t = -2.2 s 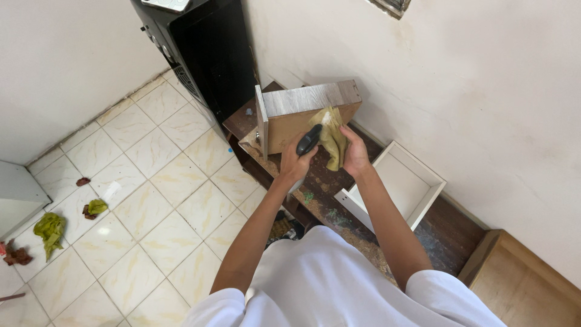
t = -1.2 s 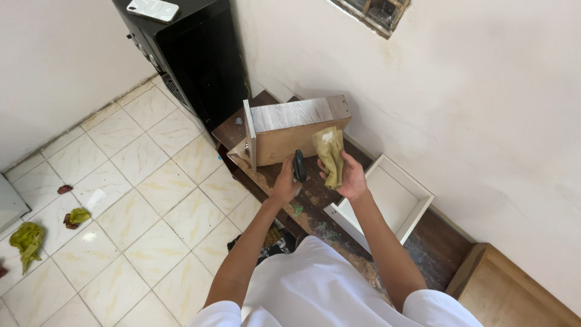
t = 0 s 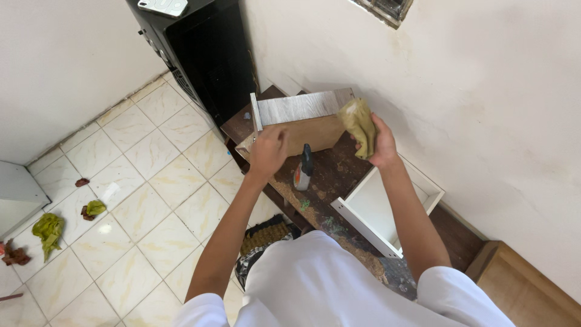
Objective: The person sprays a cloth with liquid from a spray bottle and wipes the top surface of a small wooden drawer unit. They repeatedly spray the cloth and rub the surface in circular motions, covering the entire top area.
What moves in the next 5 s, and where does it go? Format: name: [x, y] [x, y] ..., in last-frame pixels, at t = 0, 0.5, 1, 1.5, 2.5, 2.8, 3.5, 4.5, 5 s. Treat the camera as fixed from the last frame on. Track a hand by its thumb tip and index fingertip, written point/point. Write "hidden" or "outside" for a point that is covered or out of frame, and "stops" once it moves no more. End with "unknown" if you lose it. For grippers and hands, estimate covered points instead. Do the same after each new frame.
yellow-green cloth: [360, 126] [361, 101] [321, 108] [326, 108] [337, 106] [324, 100] [348, 103] [337, 114] [337, 111]
left hand: [286, 135]/[285, 129] [264, 108]/[242, 97] [270, 111]/[254, 92] [285, 126]/[254, 95] [282, 121]/[253, 91] [275, 118]/[253, 91] [274, 120]/[256, 94] [268, 121]/[253, 101] [271, 120]/[256, 101]
right hand: [372, 115]/[357, 116] [362, 92]/[360, 87] [333, 122]/[319, 109] [339, 125]/[325, 111] [346, 123]/[332, 111] [332, 115]/[320, 103] [352, 121]/[342, 109] [342, 132]/[329, 120] [347, 130]/[330, 115]

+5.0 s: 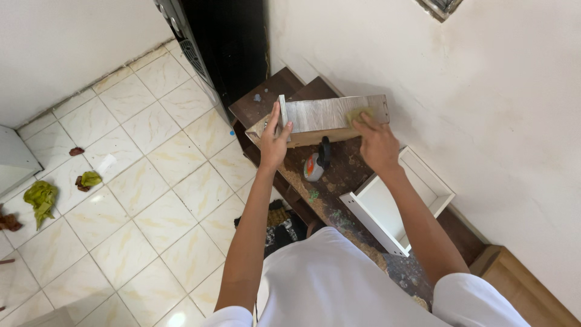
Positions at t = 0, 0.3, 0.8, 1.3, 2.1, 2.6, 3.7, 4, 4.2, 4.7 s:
yellow-green cloth: [360, 117] [325, 107] [329, 112] [323, 118] [322, 97] [305, 96] [302, 112] [319, 98] [305, 116] [305, 114]
right hand: [369, 138]/[353, 121] [338, 128]/[322, 114] [341, 133]/[324, 119] [336, 138]/[319, 124] [325, 116]/[312, 101] [315, 118]/[298, 103] [312, 137]/[295, 121] [320, 120]/[309, 101] [315, 138]/[300, 124] [319, 135]/[300, 123]

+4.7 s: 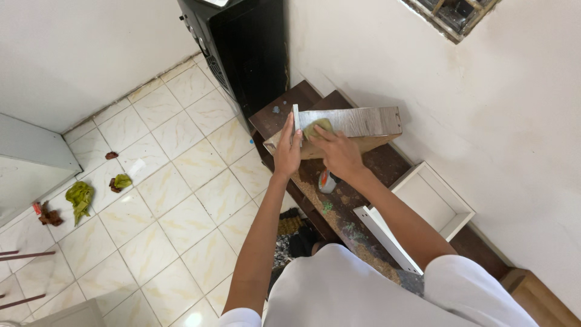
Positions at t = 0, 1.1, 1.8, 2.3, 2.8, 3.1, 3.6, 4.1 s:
yellow-green cloth: [318, 129] [351, 126] [356, 105] [371, 107] [374, 109] [343, 119] [344, 113] [351, 116]
grey wood-grain drawer: [345, 128] [340, 129] [337, 129] [333, 129] [334, 128] [336, 125] [337, 125] [340, 129]
left hand: [299, 130]/[291, 112] [294, 122]/[284, 104] [324, 136]/[287, 93] [321, 138]/[284, 93] [321, 138]/[285, 93] [321, 135]/[286, 91] [322, 135]/[286, 92] [331, 134]/[288, 84]
right hand: [332, 150]/[313, 137] [357, 141]/[342, 129] [353, 125]/[343, 109] [365, 123]/[356, 107] [371, 123]/[361, 111] [353, 142]/[338, 126] [354, 134]/[339, 120] [362, 131]/[344, 121]

